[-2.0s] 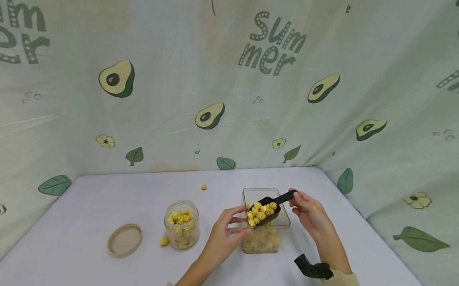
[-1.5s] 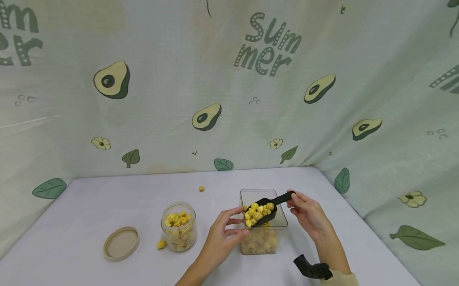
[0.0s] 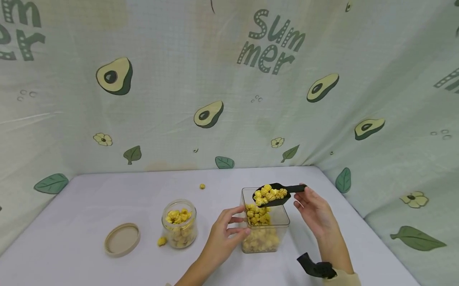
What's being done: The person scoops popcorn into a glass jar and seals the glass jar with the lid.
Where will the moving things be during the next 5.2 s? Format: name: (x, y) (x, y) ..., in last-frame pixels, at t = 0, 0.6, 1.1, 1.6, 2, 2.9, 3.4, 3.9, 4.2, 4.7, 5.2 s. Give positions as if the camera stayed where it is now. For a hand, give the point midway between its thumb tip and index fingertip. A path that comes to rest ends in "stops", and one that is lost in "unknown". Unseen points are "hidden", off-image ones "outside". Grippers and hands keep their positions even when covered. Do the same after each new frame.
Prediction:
black plastic scoop: (278, 194) (281, 191) (281, 188) (274, 186) (267, 186) (234, 185) (219, 187) (213, 190) (208, 193) (205, 194) (204, 193)
scoopful of yellow popcorn: (269, 194) (272, 191) (272, 187) (265, 185) (257, 185) (224, 185) (209, 188) (202, 192) (198, 196) (190, 204) (178, 213)
left hand: (250, 221) (250, 220) (241, 212) (218, 213) (181, 212) (166, 222) stops
right hand: (306, 189) (311, 188) (312, 187) (307, 186) (301, 186) (266, 180) (249, 181) (240, 180) (235, 179) (229, 179) (227, 177)

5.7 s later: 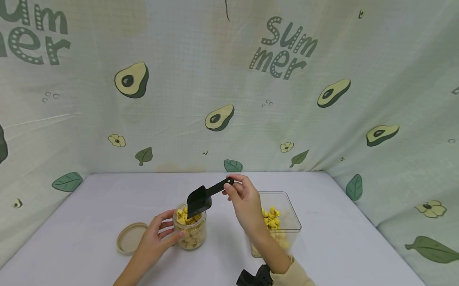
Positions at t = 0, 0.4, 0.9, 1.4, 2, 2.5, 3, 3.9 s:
black plastic scoop: (205, 197) (211, 195) (233, 190) (270, 187) (286, 210) (281, 215) (277, 216) (277, 216)
right hand: (226, 183) (229, 183) (263, 178) (304, 176) (306, 192) (302, 202) (299, 206) (285, 200)

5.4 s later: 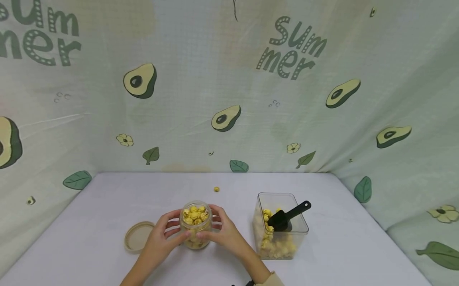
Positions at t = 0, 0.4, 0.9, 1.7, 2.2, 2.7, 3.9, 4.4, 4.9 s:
round beige jar lid: (140, 237) (140, 237) (140, 237) (140, 237) (141, 236) (140, 236) (148, 228) (157, 222) (162, 217)
left hand: (185, 224) (185, 224) (185, 223) (156, 221) (140, 234) (135, 241) (144, 231) (155, 225) (162, 219)

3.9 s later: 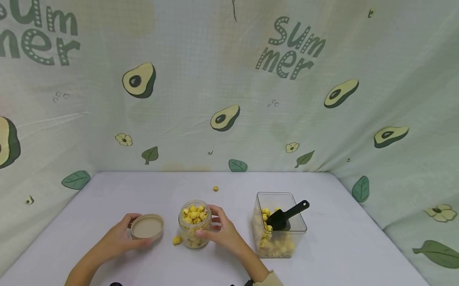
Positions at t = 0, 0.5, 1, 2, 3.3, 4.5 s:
round beige jar lid: (147, 227) (156, 222) (161, 217) (182, 210) (199, 212) (204, 212)
left hand: (144, 230) (154, 225) (161, 219) (186, 208) (205, 212) (204, 214)

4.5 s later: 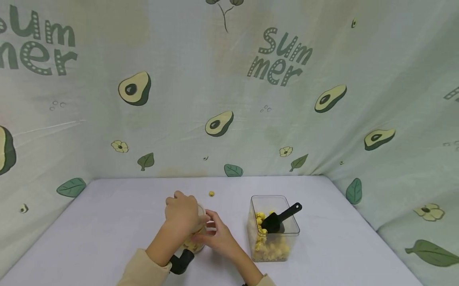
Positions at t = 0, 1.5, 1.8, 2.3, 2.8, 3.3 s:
left hand: (199, 217) (191, 215) stops

